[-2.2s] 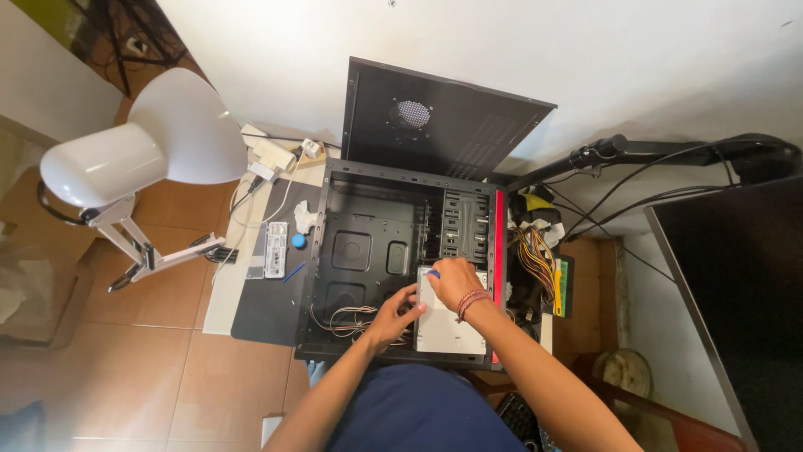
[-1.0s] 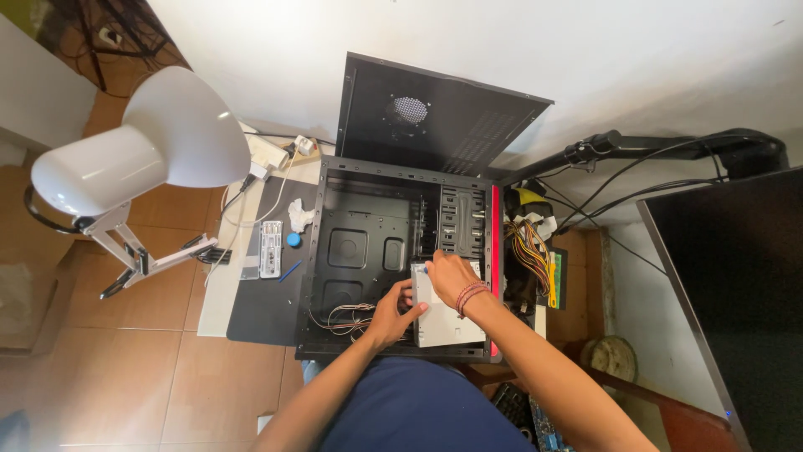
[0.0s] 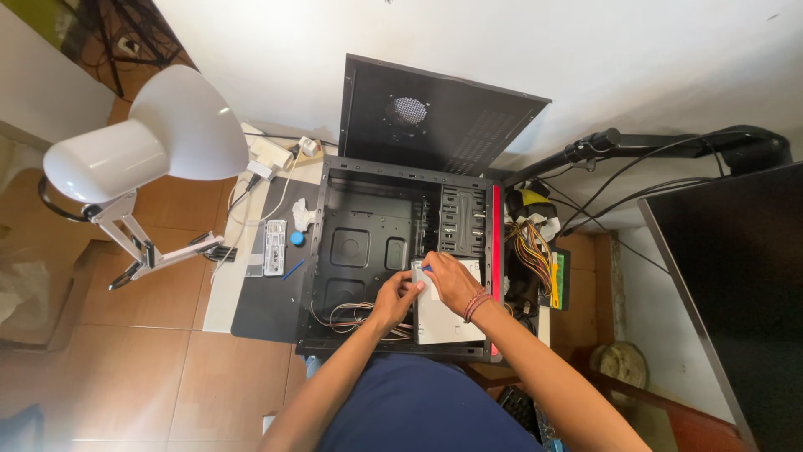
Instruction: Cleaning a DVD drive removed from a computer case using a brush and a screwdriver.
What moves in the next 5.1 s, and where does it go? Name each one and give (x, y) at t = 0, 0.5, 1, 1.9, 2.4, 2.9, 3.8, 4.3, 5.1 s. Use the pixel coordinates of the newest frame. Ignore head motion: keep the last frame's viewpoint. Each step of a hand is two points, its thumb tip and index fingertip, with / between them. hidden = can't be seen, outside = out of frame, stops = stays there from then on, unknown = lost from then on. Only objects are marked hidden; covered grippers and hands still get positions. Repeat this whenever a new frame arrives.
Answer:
small blue-handled screwdriver: (427, 267) (423, 267) (429, 263) (428, 264) (427, 264) (437, 265) (441, 268) (481, 270) (448, 257)
silver DVD drive: (448, 301) (449, 301) (450, 303) (450, 304) (450, 303) (450, 302) (452, 301) (456, 302) (479, 297)
left hand: (422, 286)/(418, 276) (422, 287)/(416, 277) (425, 288)/(418, 276) (426, 289)/(415, 278) (425, 289)/(416, 278) (427, 288)/(417, 276) (427, 287)/(417, 274) (433, 284)/(422, 270) (450, 263)/(443, 242)
right hand: (426, 272)/(429, 266) (424, 275)/(426, 269) (426, 267)/(431, 260) (429, 279)/(426, 273) (427, 267)/(434, 264) (434, 270)/(438, 258) (450, 272)/(453, 260) (503, 269)/(502, 264) (459, 270)/(455, 249)

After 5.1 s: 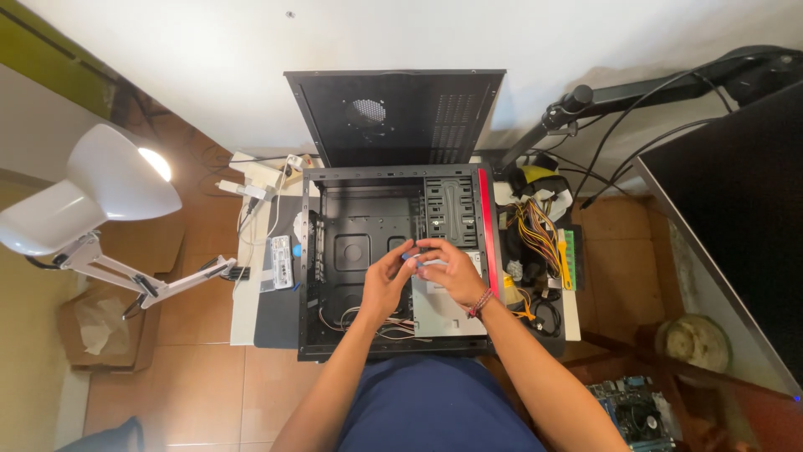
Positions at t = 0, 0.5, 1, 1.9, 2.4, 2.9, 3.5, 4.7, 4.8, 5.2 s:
left hand: (412, 262)/(408, 241) (397, 265)/(395, 253) (407, 264)/(405, 252) (414, 265)/(412, 252) stops
right hand: (423, 268)/(421, 246) (412, 291)/(423, 247) stops

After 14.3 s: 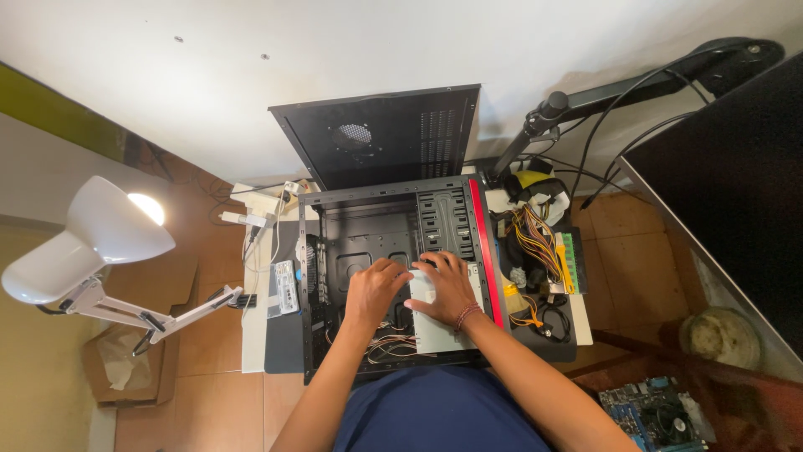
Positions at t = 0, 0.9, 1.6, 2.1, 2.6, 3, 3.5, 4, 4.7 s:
small blue-handled screwdriver: (398, 270) (396, 269) (394, 274) (389, 276) (378, 281) (377, 288) (360, 285) (376, 288) (382, 288)
left hand: (407, 276)/(401, 271) (403, 266)/(394, 259) (399, 278)/(397, 264) (397, 277)/(388, 271) (373, 284)/(364, 280) (361, 297)/(360, 293) (346, 299)/(351, 296) (361, 302)/(373, 301) (369, 302)/(376, 305)
right hand: (408, 305)/(416, 265) (409, 306)/(417, 265) (409, 306)/(417, 266) (409, 306)/(416, 267) (409, 286)/(411, 278) (404, 280)/(408, 282) (401, 281)/(405, 271) (394, 288)/(396, 283) (425, 266)/(428, 269)

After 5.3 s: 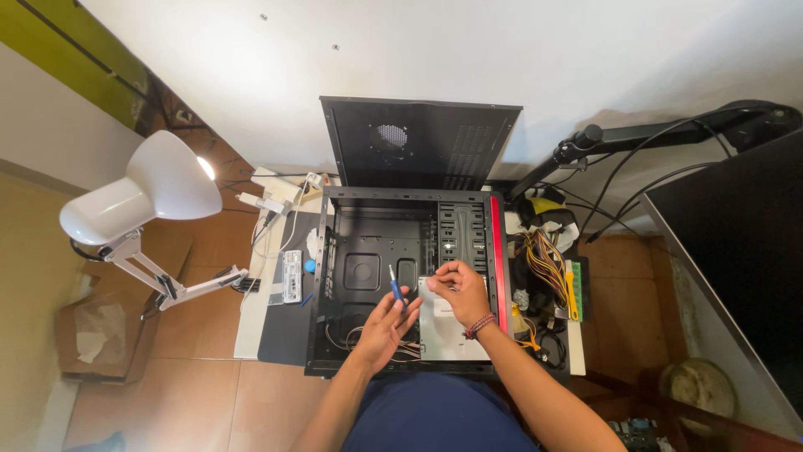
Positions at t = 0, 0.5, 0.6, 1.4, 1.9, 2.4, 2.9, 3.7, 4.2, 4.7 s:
small blue-handled screwdriver: (395, 286) (389, 280) (390, 278) (384, 303) (395, 314) (396, 303) (383, 297) (369, 310) (375, 310) (384, 312)
left hand: (398, 301)/(407, 289) (370, 271)/(394, 282) (366, 269)/(394, 280) (414, 310)/(392, 310) (412, 321)/(396, 320) (396, 338)/(385, 312) (270, 313)/(266, 304) (289, 320)/(292, 312) (293, 310)/(292, 297) (290, 301)/(289, 297)
right hand: (430, 283)/(438, 274) (400, 319)/(398, 303) (399, 319)/(396, 304) (422, 311)/(433, 296) (400, 309)/(394, 299) (399, 286)/(393, 287) (384, 280)/(387, 267) (375, 295)/(385, 282) (380, 295)/(391, 283) (391, 295)/(398, 284)

